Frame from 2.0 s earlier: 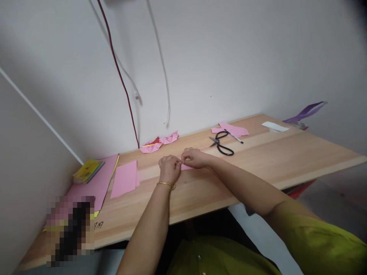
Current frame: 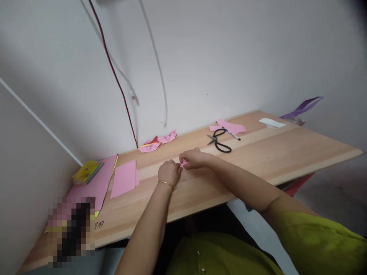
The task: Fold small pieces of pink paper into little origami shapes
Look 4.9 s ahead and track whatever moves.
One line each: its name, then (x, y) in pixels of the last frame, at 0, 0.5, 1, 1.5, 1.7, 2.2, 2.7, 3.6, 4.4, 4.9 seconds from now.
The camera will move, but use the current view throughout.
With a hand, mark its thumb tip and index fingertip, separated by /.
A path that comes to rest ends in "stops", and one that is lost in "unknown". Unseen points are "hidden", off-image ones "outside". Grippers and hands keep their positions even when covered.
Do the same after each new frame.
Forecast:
small folded pink paper: (183, 164) (183, 165) (183, 164) (182, 166) (180, 167) (181, 167) (182, 165) (180, 165) (180, 166) (173, 162)
left hand: (182, 167)/(180, 168) (179, 168)/(180, 165) (182, 167)/(180, 167) (175, 170)/(179, 165) (175, 170)/(180, 164) (173, 170)/(179, 164) (180, 166)/(179, 166) (177, 169)/(174, 166) (177, 164)/(179, 165) (163, 153)/(171, 156)
right hand: (185, 166)/(183, 164) (193, 164)/(188, 162) (188, 166)/(188, 162) (192, 165)/(189, 163) (186, 167)/(187, 163) (189, 166)/(187, 162) (186, 166)/(189, 163) (190, 165)/(187, 159) (181, 163)/(181, 163) (180, 156)/(179, 156)

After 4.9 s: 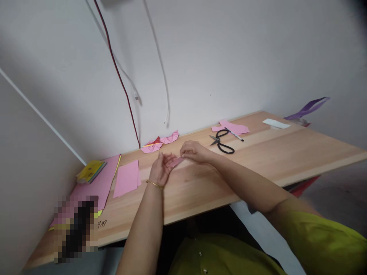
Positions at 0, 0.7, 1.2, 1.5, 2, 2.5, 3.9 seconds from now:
left hand: (166, 153)/(173, 156) (177, 160)/(173, 155) (179, 161)/(176, 162) (177, 160)/(175, 162) (176, 158)/(174, 159) (176, 159)/(175, 159) (179, 162)/(179, 162)

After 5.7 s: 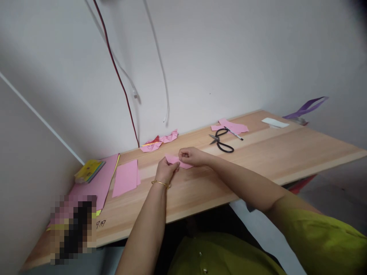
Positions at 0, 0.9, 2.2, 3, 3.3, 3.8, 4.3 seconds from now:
small folded pink paper: (178, 161) (177, 157) (178, 157) (174, 155) stops
right hand: (182, 160)/(182, 161) (179, 155)/(180, 156) (180, 156)/(182, 157) (180, 163)/(177, 160) (179, 158)/(178, 158) (178, 154)/(179, 151) (179, 153)/(179, 151)

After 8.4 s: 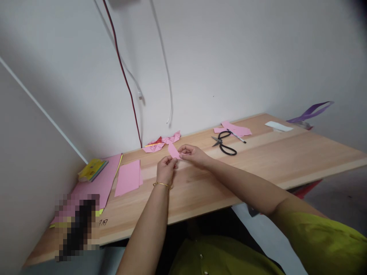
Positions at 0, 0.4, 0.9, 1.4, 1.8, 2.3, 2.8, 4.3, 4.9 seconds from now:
small folded pink paper: (175, 152) (177, 154) (178, 154) (178, 154) (179, 154) (180, 153) (179, 156) (178, 164) (180, 162)
left hand: (178, 159)/(176, 160) (176, 158)/(175, 161) (177, 158)/(177, 163) (180, 160)/(177, 163) (182, 162)/(179, 165) (182, 162)/(180, 169) (174, 157)/(174, 160) stops
right hand: (180, 156)/(179, 153) (180, 160)/(181, 159) (180, 159)/(183, 159) (180, 157)/(183, 160) (180, 157)/(183, 159) (180, 155)/(184, 157) (179, 160)/(181, 161) (180, 160)/(181, 164) (182, 161)/(178, 154)

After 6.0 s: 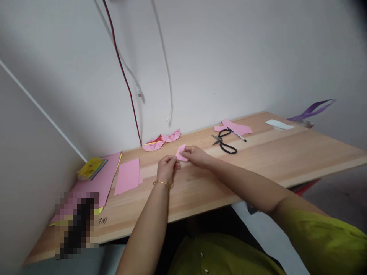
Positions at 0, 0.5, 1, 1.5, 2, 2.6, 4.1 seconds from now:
small folded pink paper: (181, 154) (182, 157) (183, 157) (183, 155) (184, 156) (179, 153) (171, 151)
left hand: (177, 156)/(176, 159) (180, 160)/(179, 161) (184, 162)/(181, 165) (184, 162)/(181, 165) (183, 162)/(180, 164) (182, 160)/(180, 162) (175, 157)/(174, 161)
right hand: (180, 153)/(182, 157) (182, 157)/(185, 160) (184, 158)/(187, 161) (182, 162)/(182, 161) (184, 145)/(184, 155) (180, 157)/(180, 158) (170, 155)/(174, 156)

